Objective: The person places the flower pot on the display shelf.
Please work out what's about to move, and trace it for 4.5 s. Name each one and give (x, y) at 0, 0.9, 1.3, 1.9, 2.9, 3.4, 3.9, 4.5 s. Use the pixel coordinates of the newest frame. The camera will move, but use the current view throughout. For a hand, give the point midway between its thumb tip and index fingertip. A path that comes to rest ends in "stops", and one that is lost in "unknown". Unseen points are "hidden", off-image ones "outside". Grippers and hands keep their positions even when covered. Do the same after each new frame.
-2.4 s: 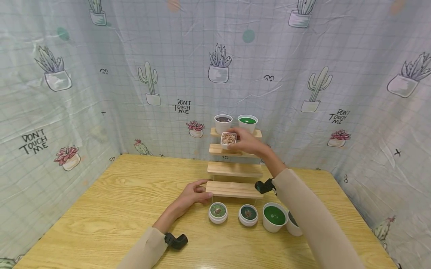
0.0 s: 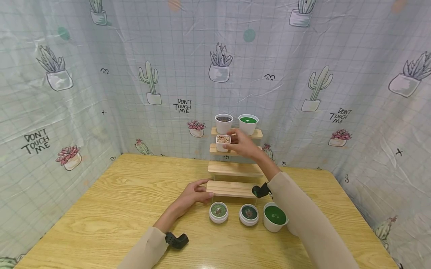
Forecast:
small round white pot with blue-gray filling: hidden hidden (319, 225) (319, 225) (319, 225) (319, 224) (318, 218) (317, 216)
right hand: (224, 140) (240, 143) (259, 151) (292, 171) (313, 211) (312, 220) stops

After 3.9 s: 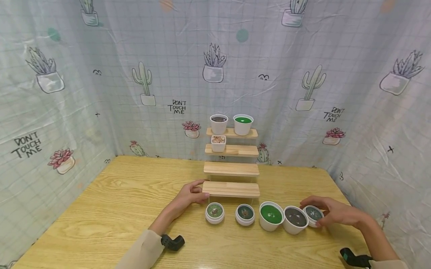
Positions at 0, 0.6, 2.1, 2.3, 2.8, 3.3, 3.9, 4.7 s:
small round white pot with blue-gray filling: (313, 216) (312, 214) (307, 204) (304, 202) (298, 195) (291, 188) (283, 182) (270, 168)
right hand: (307, 215) (308, 215) (301, 204) (299, 202) (293, 195) (285, 189) (277, 183) (264, 168)

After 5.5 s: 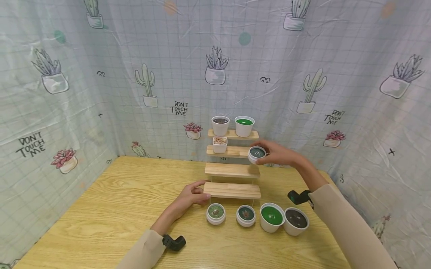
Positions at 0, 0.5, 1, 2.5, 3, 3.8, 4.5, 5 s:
small round white pot with blue-gray filling: (257, 155) (251, 148) (249, 146) stops
right hand: (252, 154) (248, 148) (246, 145) (249, 144) (258, 148) (257, 175) (247, 188) (260, 192)

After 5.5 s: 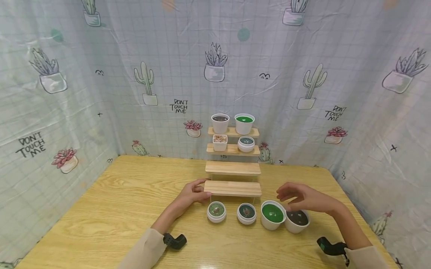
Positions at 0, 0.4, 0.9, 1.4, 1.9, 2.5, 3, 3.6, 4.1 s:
large white pot with dark filling: (296, 220) (296, 220) (296, 219) (295, 213) (295, 213) (295, 210) (294, 206) (292, 204) (291, 204)
right hand: (281, 199) (288, 208) (292, 214) (293, 214) (291, 216) (292, 212) (290, 206) (288, 204) (287, 204)

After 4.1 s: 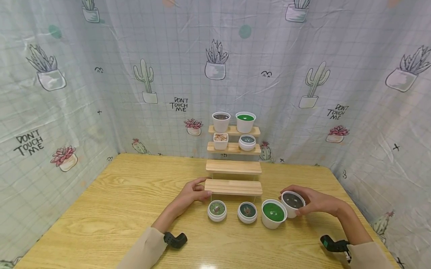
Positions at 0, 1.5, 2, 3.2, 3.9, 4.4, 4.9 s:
large white pot with dark filling: (292, 204) (291, 193) (285, 189) (272, 184) (252, 171) (238, 160) (227, 155)
right hand: (288, 203) (286, 190) (281, 187) (267, 182) (247, 171) (232, 159) (224, 152)

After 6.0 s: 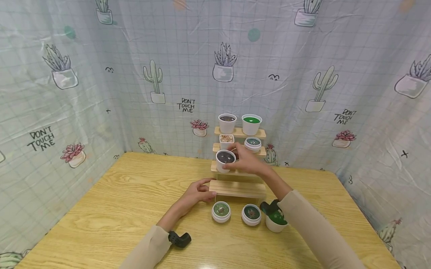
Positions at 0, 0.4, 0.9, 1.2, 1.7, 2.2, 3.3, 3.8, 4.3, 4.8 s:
right hand: (224, 158) (223, 158) (224, 159) (224, 159) (230, 161) (249, 166) (260, 186) (261, 189) stops

